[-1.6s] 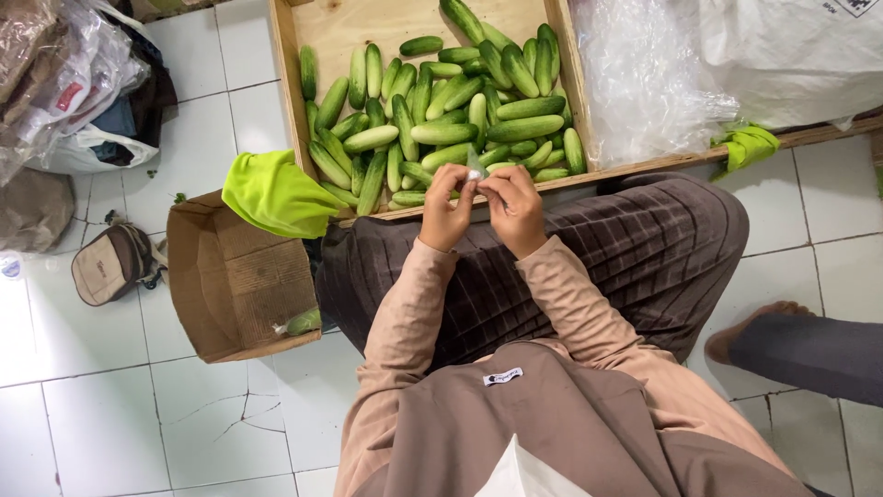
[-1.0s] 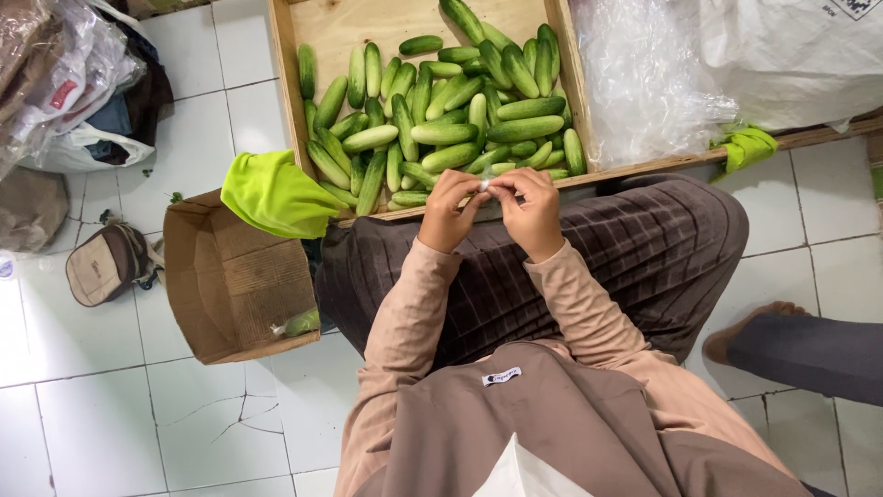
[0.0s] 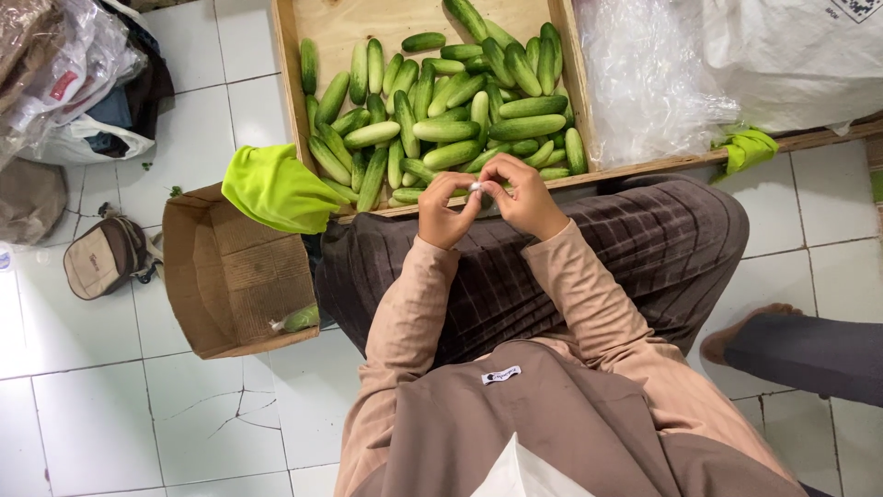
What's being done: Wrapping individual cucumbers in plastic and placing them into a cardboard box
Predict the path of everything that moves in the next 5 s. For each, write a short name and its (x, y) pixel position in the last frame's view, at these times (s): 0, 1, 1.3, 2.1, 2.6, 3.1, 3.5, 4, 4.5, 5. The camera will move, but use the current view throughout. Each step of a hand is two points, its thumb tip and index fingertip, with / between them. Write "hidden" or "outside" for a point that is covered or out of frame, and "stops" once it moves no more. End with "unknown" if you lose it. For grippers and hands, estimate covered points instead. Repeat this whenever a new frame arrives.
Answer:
cucumber in knotted plastic bag: (476, 191) (469, 225) (473, 218) (473, 218) (471, 213) (394, 205) (245, 292) (285, 311) (273, 315) (293, 304)
lime green cloth: (279, 189) (279, 189) (279, 189) (279, 189) (279, 189) (279, 189) (279, 189) (279, 189) (279, 189) (272, 213)
left hand: (481, 190)/(478, 188) (468, 190)/(463, 184) (470, 190)/(466, 183) (480, 192)/(483, 184) (468, 184)/(467, 176) (372, 191)/(365, 178) (255, 328)/(250, 323) (292, 332)/(268, 333) (300, 329)/(275, 328) (286, 327)/(272, 323)
right hand: (478, 179)/(478, 183) (468, 189)/(467, 185) (468, 188)/(472, 185) (479, 175)/(480, 181) (476, 169)/(470, 170) (393, 230)/(387, 195) (266, 309)/(248, 279) (298, 307)/(295, 297) (281, 313)/(264, 291) (258, 193)/(234, 188)

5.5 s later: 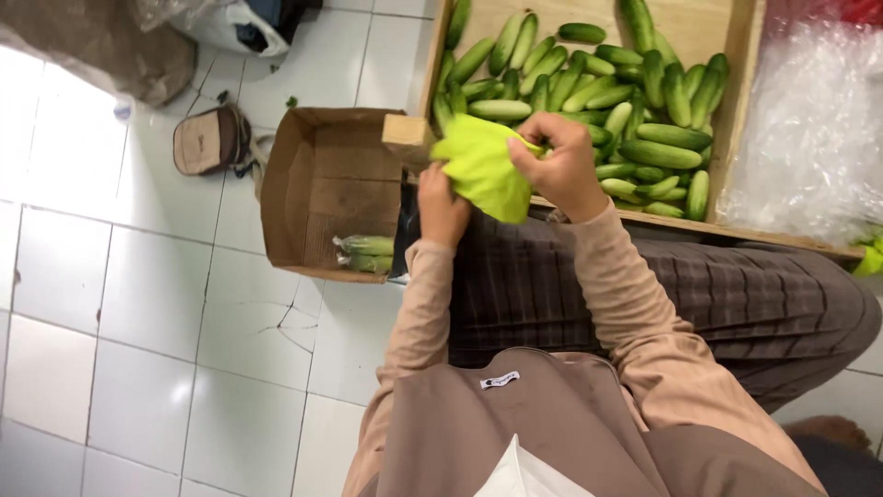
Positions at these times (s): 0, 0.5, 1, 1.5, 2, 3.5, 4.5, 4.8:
lime green cloth: (486, 166) (564, 206) (594, 202) (632, 187) (650, 198) (623, 164) (633, 178) (648, 195)
green cucumber with pale tip: (512, 154) (512, 154) (582, 123) (644, 213) (674, 194) (660, 220) (676, 197) (692, 198)
left hand: (461, 185)/(459, 164) (488, 161)/(472, 143) (550, 148)/(529, 124) (600, 216)/(604, 188) (604, 198)/(593, 179) (595, 183)/(608, 147) (618, 204)/(622, 168) (618, 215)/(620, 180)
right hand: (501, 138)/(521, 150) (571, 176)/(582, 177) (607, 183)/(620, 192) (611, 195)/(651, 157) (716, 177)/(708, 163) (606, 189)/(647, 138) (611, 165)/(622, 161) (690, 167)/(634, 165)

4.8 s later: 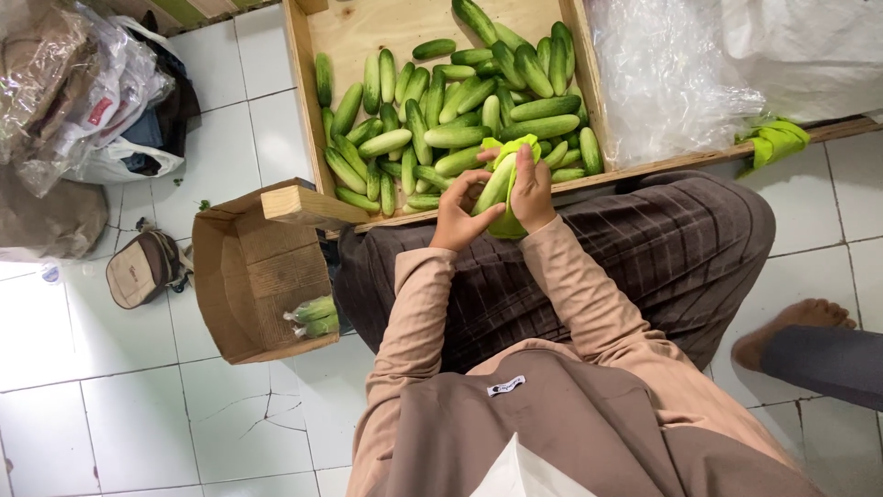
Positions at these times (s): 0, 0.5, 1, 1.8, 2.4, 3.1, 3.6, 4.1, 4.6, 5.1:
lime green cloth: (513, 179) (495, 183) (513, 180) (506, 177) (536, 133) (553, 142) (520, 154) (498, 193) (481, 205) (482, 197)
green cucumber with pale tip: (495, 186) (481, 197) (497, 187) (516, 150) (512, 179) (521, 180) (502, 173) (515, 156) (471, 181) (474, 197)
left hand: (504, 204)/(491, 174) (473, 185)/(486, 169) (495, 187)/(499, 172) (492, 183)/(501, 181) (495, 186)/(514, 214) (500, 192)/(508, 217) (478, 180)/(499, 216) (484, 173)/(488, 206) (461, 163)/(487, 154) (463, 166)/(484, 152)
right hand: (529, 145)/(488, 160) (495, 176)/(510, 130) (516, 143)/(511, 147) (506, 150)/(504, 144) (535, 136)/(525, 124) (547, 115)/(529, 139) (534, 138)/(487, 140) (510, 160)/(501, 153) (483, 175)/(476, 196) (467, 172)/(465, 190)

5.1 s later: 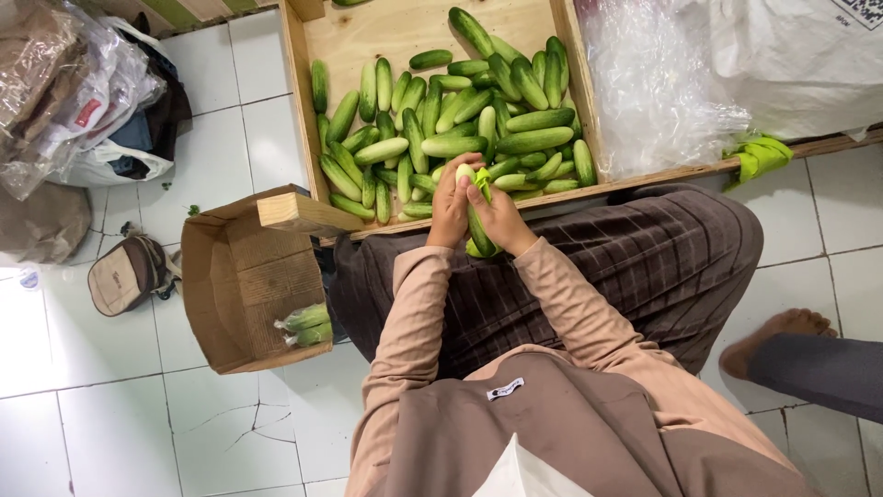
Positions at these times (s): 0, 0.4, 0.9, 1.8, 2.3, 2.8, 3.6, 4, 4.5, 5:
lime green cloth: (481, 207) (476, 230) (479, 183) (461, 190) (483, 168) (489, 186) (484, 193) (478, 187) (471, 199) (482, 226)
green cucumber with pale tip: (473, 207) (439, 190) (452, 183) (456, 183) (481, 196) (481, 189) (467, 188) (460, 187) (455, 183) (464, 198)
left hand: (463, 177)/(484, 163) (410, 165)/(424, 162) (441, 171)/(444, 166) (437, 177)/(450, 171) (469, 182)/(479, 176) (480, 185)/(481, 173) (482, 192)/(467, 151) (461, 186)/(455, 149) (451, 180)/(447, 146) (460, 180)/(474, 155)
right hand: (467, 182)/(464, 200) (459, 203)/(467, 229) (474, 205)/(485, 157) (475, 179)/(468, 149) (482, 158)/(490, 149) (498, 150)/(492, 145) (477, 174)/(465, 175) (475, 177)/(478, 171) (459, 196)/(452, 179) (472, 197)/(463, 204)

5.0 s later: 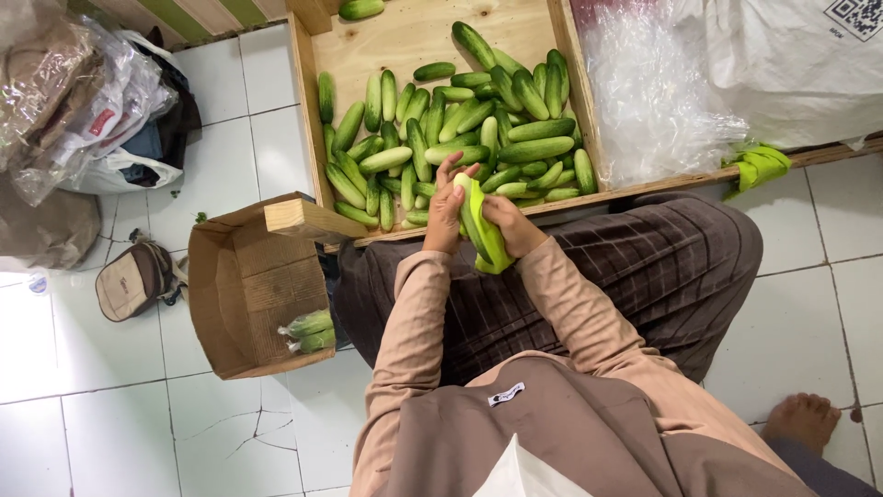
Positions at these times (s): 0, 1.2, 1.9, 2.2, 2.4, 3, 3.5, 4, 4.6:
lime green cloth: (484, 232) (462, 227) (471, 191) (472, 181) (476, 190) (428, 182) (297, 213) (298, 231) (298, 231)
green cucumber with pale tip: (466, 204) (435, 200) (455, 192) (465, 199) (453, 200) (418, 204) (253, 262) (279, 262) (528, 193)
left hand: (462, 186)/(476, 162) (402, 178)/(415, 173) (435, 188)/(450, 159) (446, 191)/(460, 161) (461, 195)/(477, 172) (434, 225)/(405, 186) (276, 249)/(256, 239) (292, 242)/(280, 249) (517, 176)/(518, 174)
right hand: (474, 203)/(465, 210) (456, 225)/(463, 227) (468, 211)/(476, 185) (465, 192)/(474, 172) (474, 172)/(472, 179) (421, 160)/(427, 141) (269, 168)/(282, 125) (315, 189)/(314, 174) (515, 212)/(515, 188)

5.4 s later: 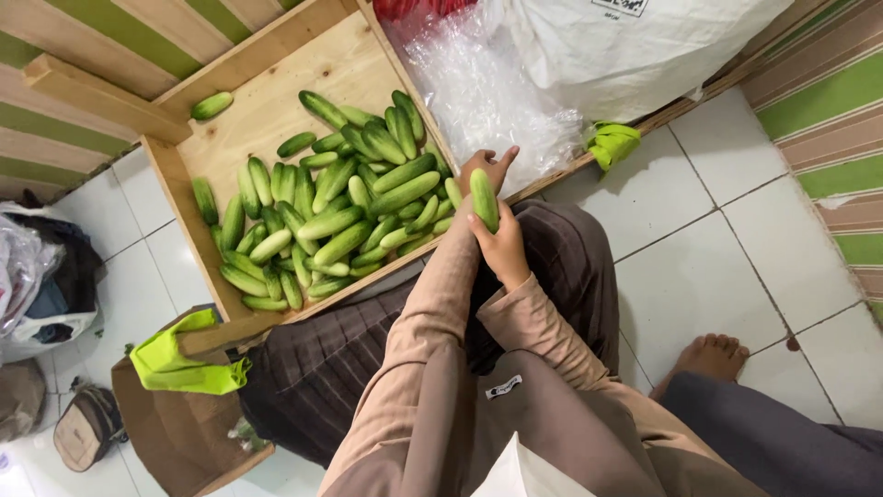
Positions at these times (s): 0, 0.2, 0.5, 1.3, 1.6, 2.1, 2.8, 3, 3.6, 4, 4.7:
green cucumber with pale tip: (484, 200) (484, 199) (488, 198) (483, 201) (496, 199) (446, 218) (381, 265) (372, 285) (366, 302) (352, 273) (341, 299)
small clear plastic bag: hidden hidden hidden hidden (452, 184) (407, 227) (345, 253) (337, 259) (338, 294) (350, 285) (335, 289)
left hand: (520, 150)/(495, 158) (502, 158)/(497, 158) (519, 161)/(497, 159) (513, 161)/(512, 163) (447, 162)/(444, 179) (391, 266)/(398, 247) (345, 272)/(325, 282) (339, 276)/(319, 283) (345, 283)/(334, 276) (367, 286)/(362, 260) (322, 281)/(346, 266)
right hand: (467, 213)/(482, 198) (467, 209)/(482, 196) (472, 209)/(486, 198) (468, 214)/(482, 204) (478, 211)/(492, 204) (417, 245)/(432, 225) (389, 297)/(388, 244) (383, 306)/(374, 265) (380, 315)/(364, 288) (329, 286)/(322, 259) (335, 284)/(334, 286)

